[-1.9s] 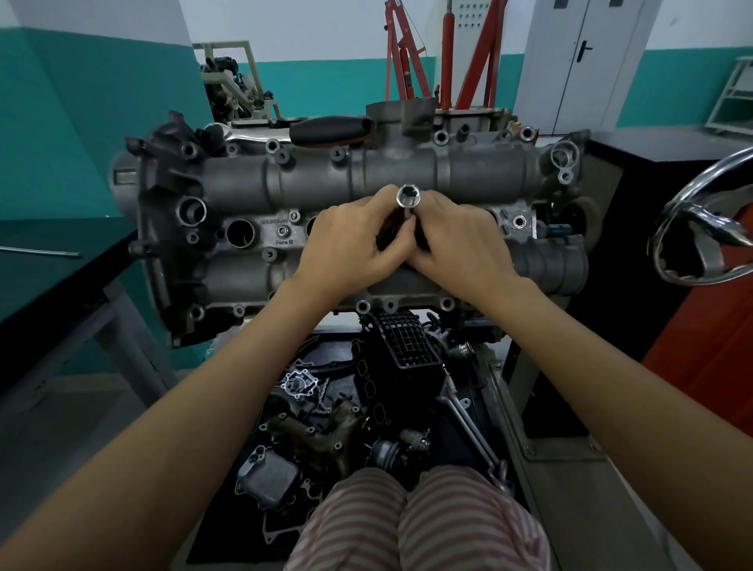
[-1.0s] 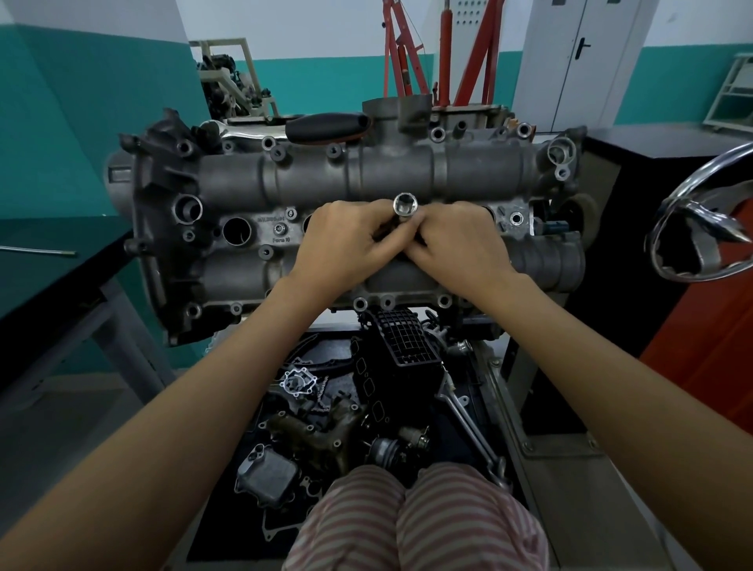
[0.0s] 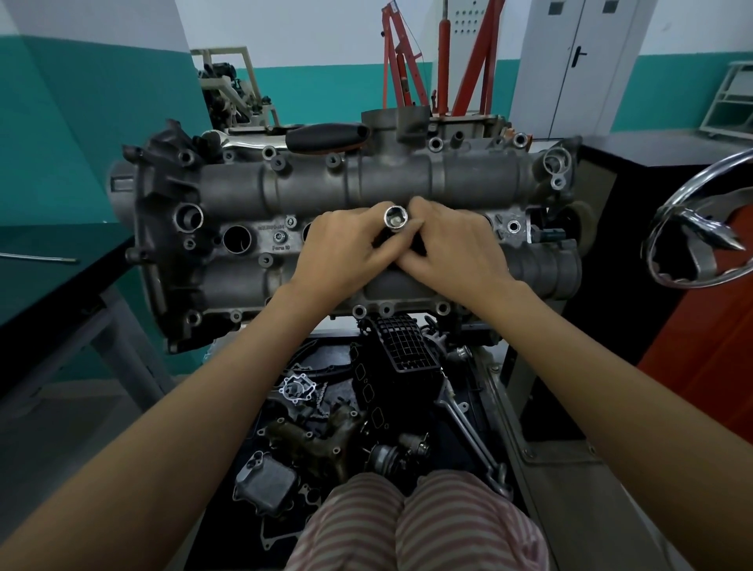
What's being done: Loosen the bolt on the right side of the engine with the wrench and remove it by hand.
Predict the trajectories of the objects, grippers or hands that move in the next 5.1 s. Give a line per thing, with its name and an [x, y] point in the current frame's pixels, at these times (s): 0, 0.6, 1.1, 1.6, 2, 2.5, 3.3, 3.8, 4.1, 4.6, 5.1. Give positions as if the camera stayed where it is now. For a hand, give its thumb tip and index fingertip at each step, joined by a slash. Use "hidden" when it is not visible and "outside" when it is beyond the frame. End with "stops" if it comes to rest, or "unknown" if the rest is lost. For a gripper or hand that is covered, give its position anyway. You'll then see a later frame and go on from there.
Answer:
chrome socket wrench with extension bar: [395, 219] [398, 213] [396, 211] [398, 213] [403, 217] [402, 226] [418, 188] [457, 194] [439, 229] [403, 230] [406, 228]
left hand: [415, 217]/[384, 232] [410, 216]/[388, 233] [413, 215]/[389, 233] [417, 215]/[387, 234] [406, 222]/[385, 228] [423, 222]/[378, 238] [429, 183]/[402, 188] [463, 188]/[426, 191] [452, 203]/[422, 206] [410, 206]/[389, 215] [418, 223]/[396, 224]
right hand: [390, 232]/[415, 225] [385, 242]/[407, 232] [384, 238]/[406, 220] [404, 234]/[412, 221] [394, 233]/[406, 231] [412, 230]/[417, 224] [378, 212]/[365, 217] unknown

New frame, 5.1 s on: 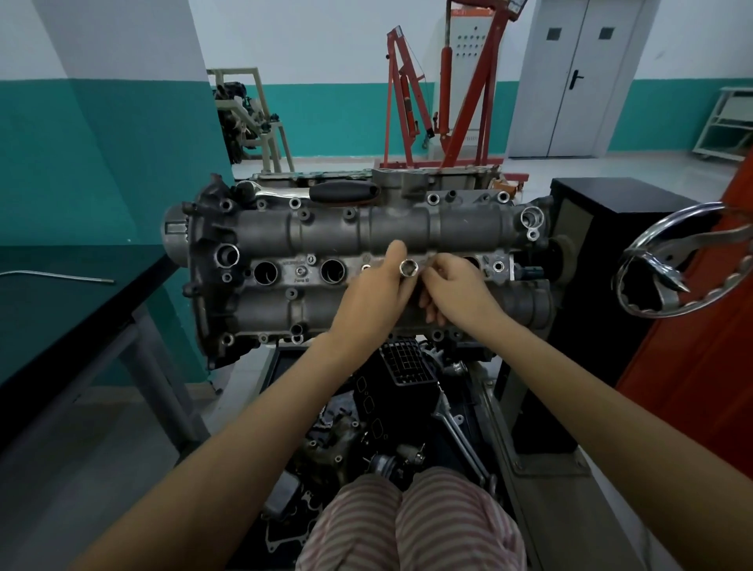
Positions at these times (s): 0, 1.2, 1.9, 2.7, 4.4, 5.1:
chrome socket wrench with extension bar: [408, 268] [407, 268] [413, 265] [412, 266] [371, 257] [303, 150]
left hand: [418, 265]/[401, 267] [408, 275]/[417, 243] [408, 275]/[415, 243] [413, 277]/[416, 240] [381, 244]/[369, 241] [250, 129]/[241, 141]
right hand: [423, 267]/[418, 281] [403, 278]/[410, 269] [400, 275]/[401, 267] [399, 273]/[403, 268] [406, 248]/[391, 257] [342, 161]/[363, 161]

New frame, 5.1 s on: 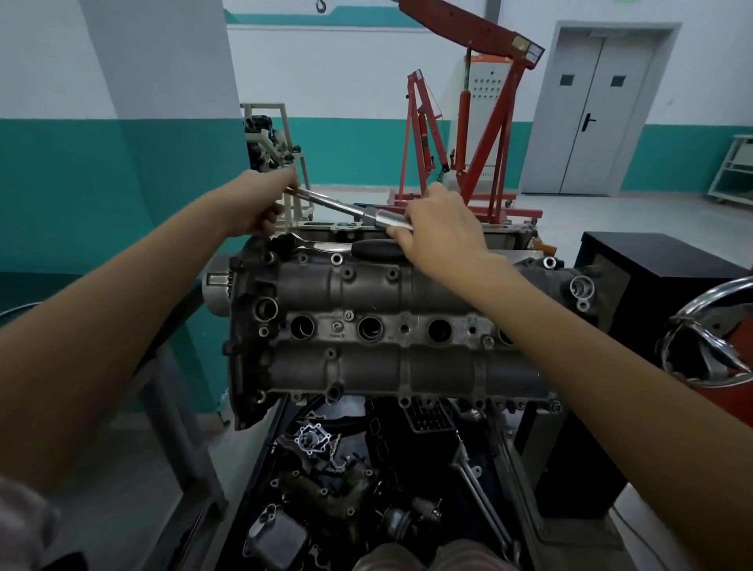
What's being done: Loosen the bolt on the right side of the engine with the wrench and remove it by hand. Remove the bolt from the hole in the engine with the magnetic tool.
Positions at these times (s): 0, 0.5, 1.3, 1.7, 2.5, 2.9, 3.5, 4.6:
chrome socket wrench with extension bar: [351, 211] [352, 231] [338, 236] [337, 237] [336, 237] [369, 236] hidden hidden
flexible magnetic pickup tool with black handle: [16, 308] [16, 308] [16, 308] [16, 308] [16, 308] [16, 308] outside outside
left hand: [296, 184]/[287, 196] [311, 211]/[280, 228] [293, 212]/[286, 242] [287, 214]/[281, 234] [276, 202]/[277, 223] [237, 190]/[234, 197] outside [20, 234]/outside
right hand: [388, 221]/[407, 220] [390, 223]/[384, 213] [362, 230]/[381, 231] [360, 232]/[382, 230] [375, 221]/[378, 224] [247, 202]/[263, 215] outside/[19, 388] [125, 136]/[158, 183]

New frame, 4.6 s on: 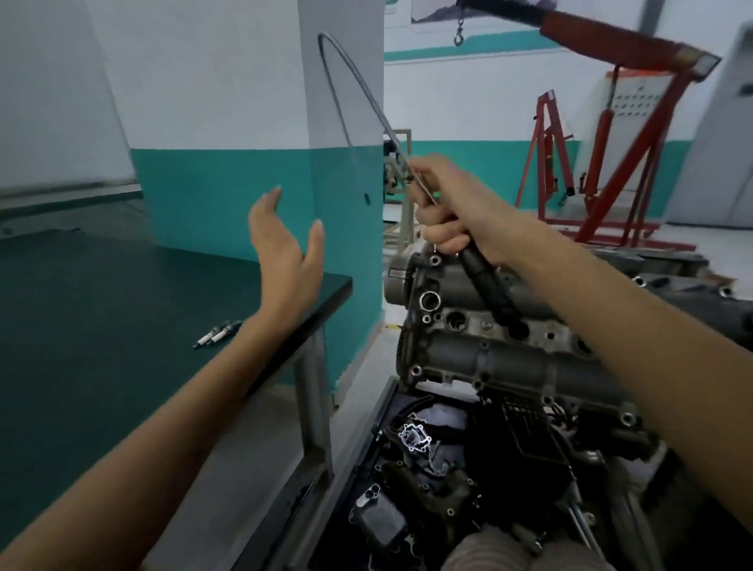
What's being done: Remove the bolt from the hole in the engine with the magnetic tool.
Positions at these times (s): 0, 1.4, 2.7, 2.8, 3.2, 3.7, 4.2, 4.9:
flexible magnetic pickup tool with black handle: [353, 73] [707, 275] [722, 288] [685, 300] [649, 315] [688, 311] outside outside
left hand: [316, 226]/[280, 200] [686, 288]/[667, 327] [593, 340]/[602, 332] [591, 336]/[597, 328] [592, 340]/[599, 327] [590, 346]/[597, 327] [594, 330]/[592, 327] [558, 284]/[576, 290]
right hand: [404, 167]/[421, 198] [692, 248]/[721, 293] [748, 271]/outside [722, 288]/outside [691, 303]/[729, 328] [731, 298]/outside outside outside

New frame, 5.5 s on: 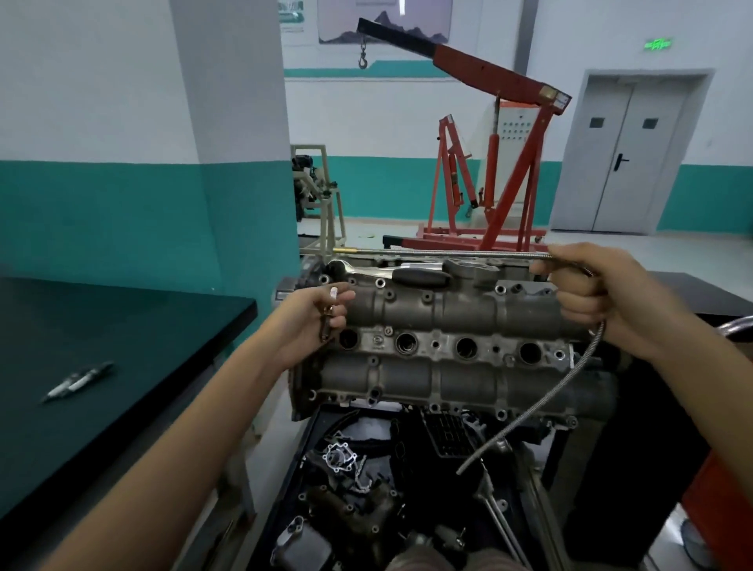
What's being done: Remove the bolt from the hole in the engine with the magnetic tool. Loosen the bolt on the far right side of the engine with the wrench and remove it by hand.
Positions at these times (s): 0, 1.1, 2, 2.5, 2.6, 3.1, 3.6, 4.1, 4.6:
flexible magnetic pickup tool with black handle: [592, 288] [256, 314] [215, 304] [91, 239] [84, 244] [65, 284] [56, 336] [60, 337] [204, 333]
spark plug with white ceramic insulator: [329, 312] [108, 364] [98, 381] stops
left hand: [337, 302]/[351, 288] [101, 364]/[103, 356] [128, 378]/[113, 394] [44, 327]/[51, 343] [42, 325]/[48, 338] [42, 363]/[27, 371] outside outside [268, 233]/[276, 246]
right hand: [551, 243]/[531, 270] [193, 274]/[182, 296] [207, 256]/[191, 259] [78, 371]/[79, 386] [13, 435]/[23, 444] outside outside/[9, 435] [7, 453]/[11, 442] [266, 231]/[277, 242]

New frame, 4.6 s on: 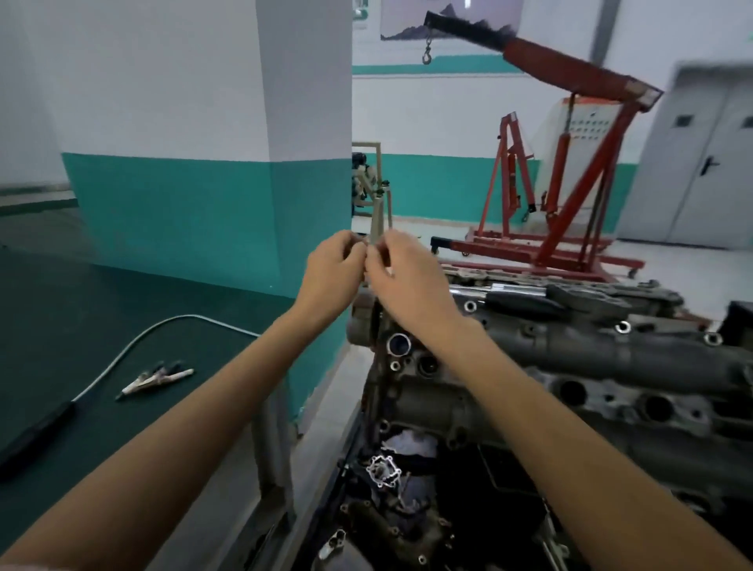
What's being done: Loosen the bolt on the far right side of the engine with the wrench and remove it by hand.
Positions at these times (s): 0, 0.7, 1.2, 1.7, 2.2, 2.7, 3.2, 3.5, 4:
chrome socket wrench with extension bar: [494, 288] [480, 284] [482, 264] [546, 262] [647, 343] [651, 408] [642, 405] [641, 401] [676, 410]
left hand: [361, 244]/[370, 259] [483, 280]/[472, 299] [477, 283]/[472, 297] [550, 232]/[568, 241] [748, 356]/[743, 338] [724, 438]/[728, 400] [725, 435]/[738, 410] [730, 430]/[718, 414] [611, 427]/[638, 395]
right hand: [364, 244]/[373, 256] [499, 281]/[510, 278] [534, 240]/[526, 248] [637, 340]/[625, 324] [664, 407]/[667, 388] [669, 426]/[678, 414] [663, 417]/[669, 409] [670, 414]/[671, 429] [706, 403]/outside

